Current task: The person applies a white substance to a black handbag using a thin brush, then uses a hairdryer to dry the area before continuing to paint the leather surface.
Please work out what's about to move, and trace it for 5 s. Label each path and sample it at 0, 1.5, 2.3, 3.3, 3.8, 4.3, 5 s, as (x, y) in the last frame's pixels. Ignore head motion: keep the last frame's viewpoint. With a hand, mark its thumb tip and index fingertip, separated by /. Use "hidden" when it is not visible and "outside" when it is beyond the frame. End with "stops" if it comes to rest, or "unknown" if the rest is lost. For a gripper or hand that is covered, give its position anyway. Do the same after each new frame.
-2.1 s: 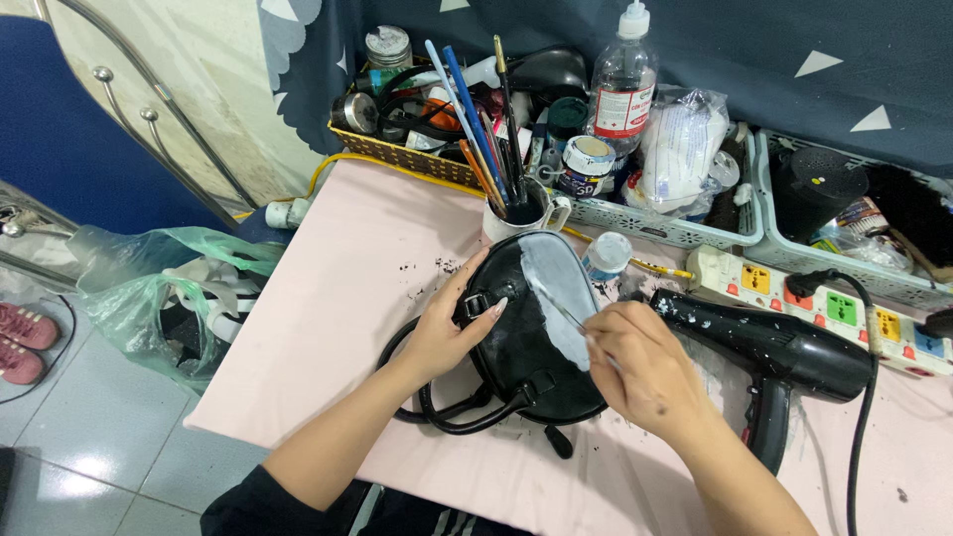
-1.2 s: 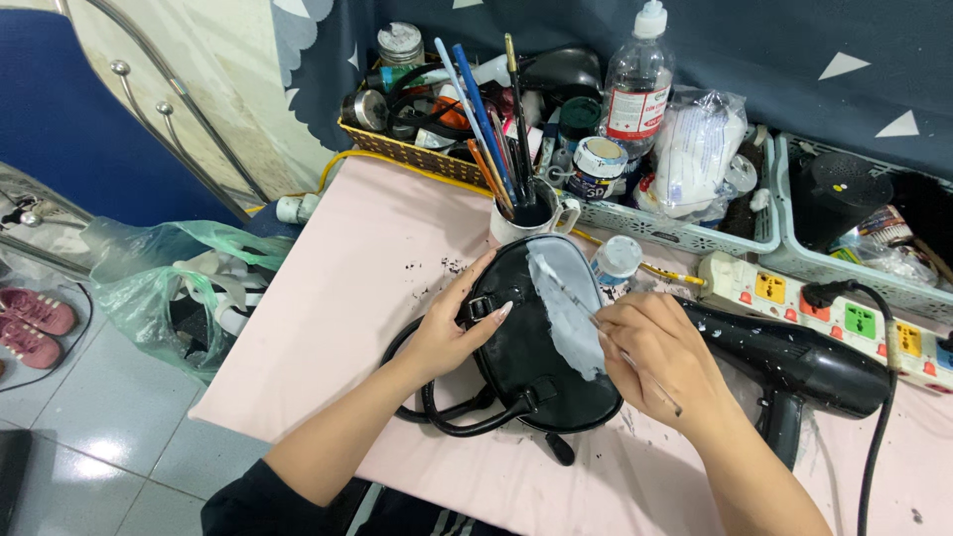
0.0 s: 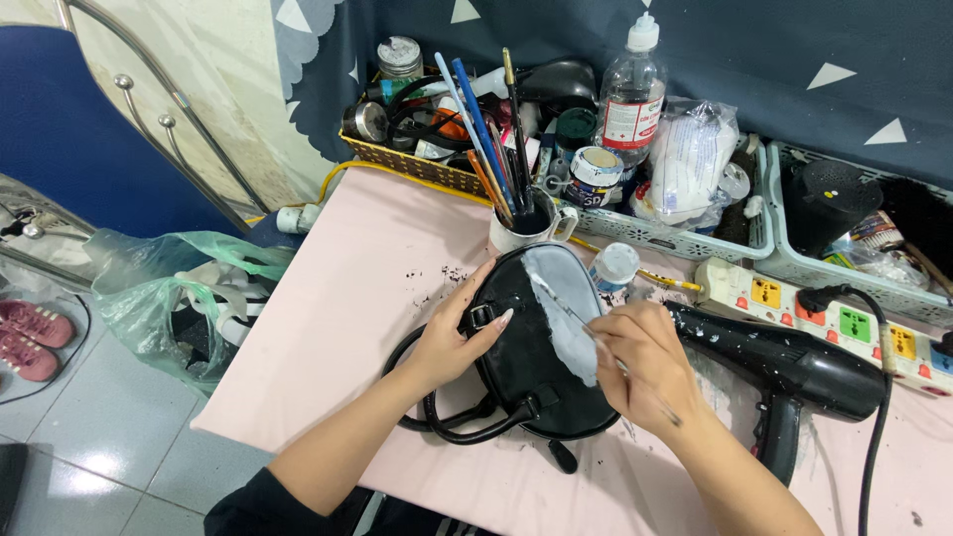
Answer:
black leather handbag: (538, 341) (536, 339) (542, 339) (540, 338) (544, 336) (564, 344) (549, 339)
thin silver paintbrush: (602, 344) (613, 369) (628, 386) (642, 383) (679, 444) stops
left hand: (505, 322)/(493, 262) (504, 319)/(494, 258) (504, 317)/(492, 258) (502, 317)/(491, 256) (505, 313)/(493, 253) (539, 322)/(534, 252) (520, 310)/(515, 247)
right hand: (595, 340)/(603, 341) (606, 366)/(620, 367) (631, 388)/(645, 389) (640, 390)/(651, 383) (721, 425)/(722, 415) (740, 440)/(745, 432) (776, 422)/(784, 429)

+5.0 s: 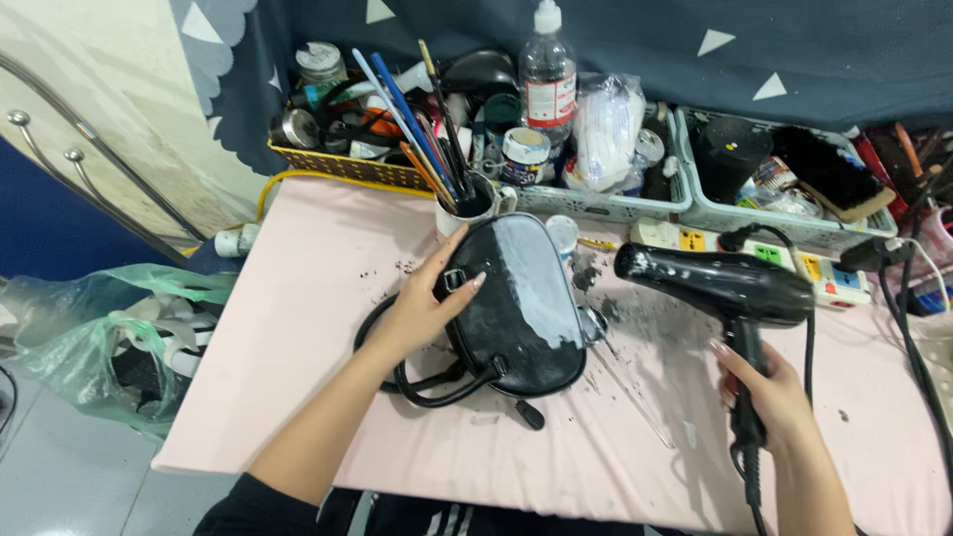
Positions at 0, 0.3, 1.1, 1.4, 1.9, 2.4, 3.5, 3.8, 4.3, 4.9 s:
black hairdryer: (727, 287) (766, 242) (645, 230) (645, 235) (694, 274) (684, 299) (706, 290) (743, 325) (750, 336) (735, 317)
right hand: (717, 351)/(725, 356) (746, 344)/(774, 311) (681, 303)/(710, 270) (690, 311)/(717, 266) (721, 349)/(748, 315) (711, 368)/(735, 345) (718, 360)/(744, 332) (742, 379)/(765, 357) (755, 392)/(786, 362) (718, 364)/(756, 327)

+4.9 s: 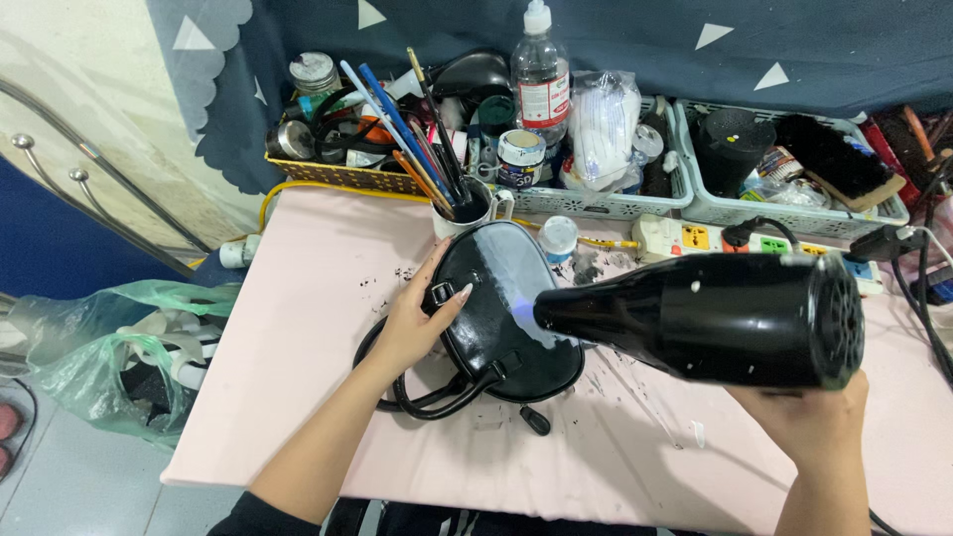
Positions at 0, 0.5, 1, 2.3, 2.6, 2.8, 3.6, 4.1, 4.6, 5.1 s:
black hairdryer: (722, 319) (700, 272) (699, 285) (736, 321) (708, 290) (688, 274) (756, 354) (740, 367) (726, 332) (706, 302)
right hand: (713, 364)/(749, 325) (681, 320)/(722, 277) (687, 332)/(719, 297) (718, 368)/(778, 311) (684, 333)/(733, 285) (670, 319)/(721, 273) (744, 378)/(785, 329) (736, 408)/(784, 361) (710, 374)/(763, 327) (689, 341)/(738, 288)

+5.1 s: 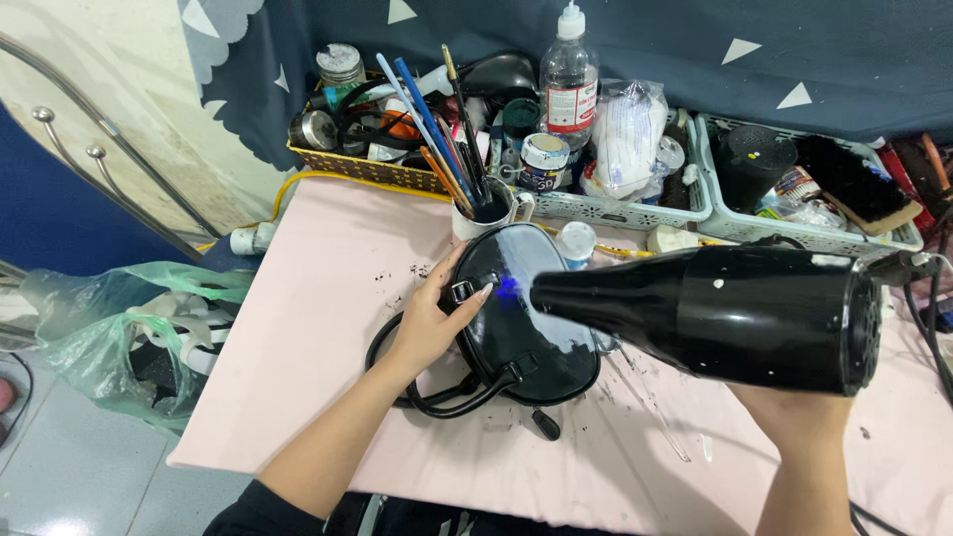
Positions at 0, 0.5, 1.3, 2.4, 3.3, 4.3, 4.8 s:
black leather handbag: (523, 316) (516, 314) (520, 316) (523, 309) (460, 361) (479, 371) (485, 380)
thin silver paintbrush: (649, 395) (649, 395) (649, 395) (653, 378) (724, 357) (617, 288) (511, 222)
black hairdryer: (730, 316) (766, 369) (767, 300) (749, 311) stops
small round paint lid: (606, 327) (606, 327) (606, 327) (606, 327) (606, 327) (569, 292) (516, 261)
left hand: (483, 296)/(464, 245) (481, 294)/(462, 241) (485, 296)/(468, 242) (493, 298)/(470, 238) (441, 313)/(443, 272) (444, 315)/(408, 316) (523, 217)/(516, 198)
right hand: (710, 353)/(763, 303) (751, 410)/(803, 364) (744, 373)/(760, 375) (646, 396)/(656, 386) (708, 353)/(678, 354) (594, 283)/(581, 295) (517, 249)/(519, 237)

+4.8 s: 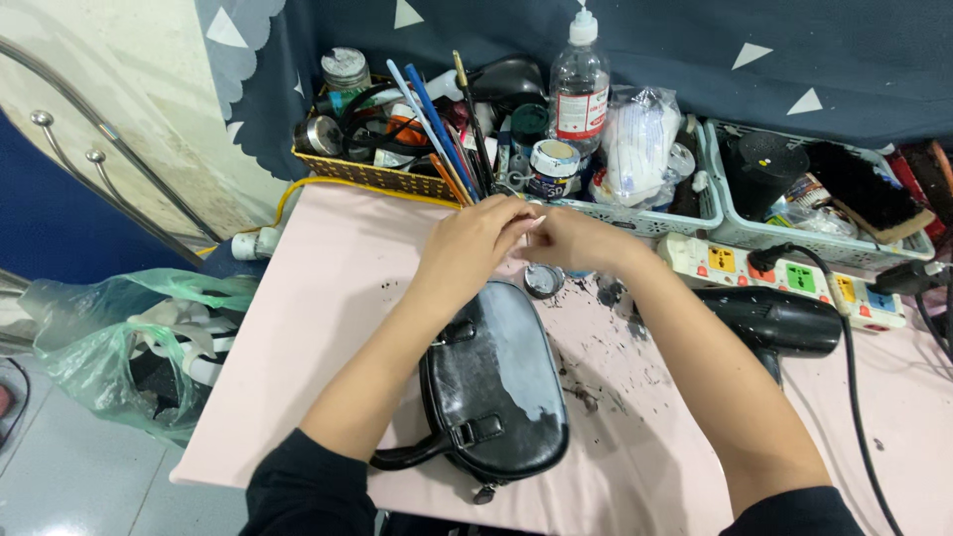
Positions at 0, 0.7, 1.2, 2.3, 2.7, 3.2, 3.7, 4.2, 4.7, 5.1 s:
thin silver paintbrush: (529, 234) (488, 218) (489, 218) (545, 246) (626, 284) (687, 303) (713, 326) (699, 337) (699, 339) (695, 326)
small round paint lid: (543, 278) (543, 278) (543, 278) (543, 278) (543, 278) (639, 330) (632, 338) stops
black paintbrush with gold tip: (474, 124) (543, 113) (625, 153) (477, 128) stops
left hand: (538, 227)/(531, 208) (492, 213)/(482, 211) (494, 213)/(484, 212) (554, 243)/(540, 237) (573, 278)/(564, 262) (594, 332)/(597, 309) (602, 357)/(615, 316) (607, 356)/(611, 321) stops
right hand: (529, 257)/(530, 245) (521, 152)/(541, 144) (584, 192)/(595, 180) (540, 266)/(543, 247) (630, 278)/(636, 273) (682, 301)/(686, 298) (703, 323)/(706, 322) (690, 339)/(693, 338) (683, 341)/(685, 338) (689, 325)/(698, 324)

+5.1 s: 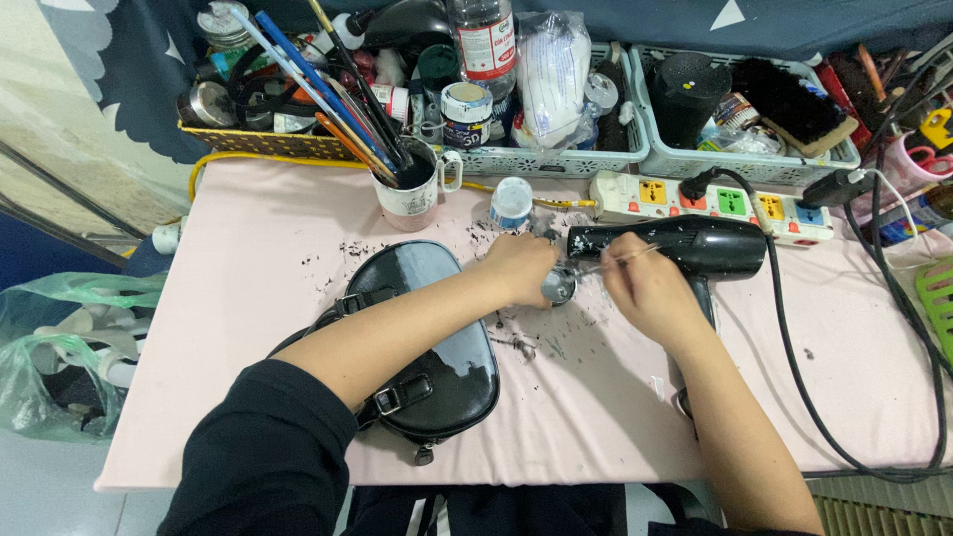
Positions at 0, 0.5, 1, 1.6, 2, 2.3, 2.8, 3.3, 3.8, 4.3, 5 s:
thin silver paintbrush: (610, 262) (607, 262) (601, 271) (589, 276) (634, 271) (650, 287) (659, 277) (666, 288) (651, 278) stops
small round paint lid: (558, 286) (559, 286) (558, 287) (558, 286) (560, 275) (565, 266) stops
left hand: (542, 307)/(539, 270) (542, 308)/(537, 270) (542, 308)/(534, 271) (542, 311)/(535, 275) (544, 295)/(549, 251) (547, 289)/(559, 242) (544, 291)/(555, 239) (545, 292)/(554, 241) stops
right hand: (605, 262)/(614, 259) (599, 262)/(610, 259) (587, 278)/(591, 270) (592, 273)/(602, 266) (633, 263)/(640, 266) (643, 278)/(651, 284) (670, 264)/(668, 273) (672, 275)/(672, 284) (663, 267)/(662, 275) (677, 270)/(677, 269) (667, 270)/(663, 277)

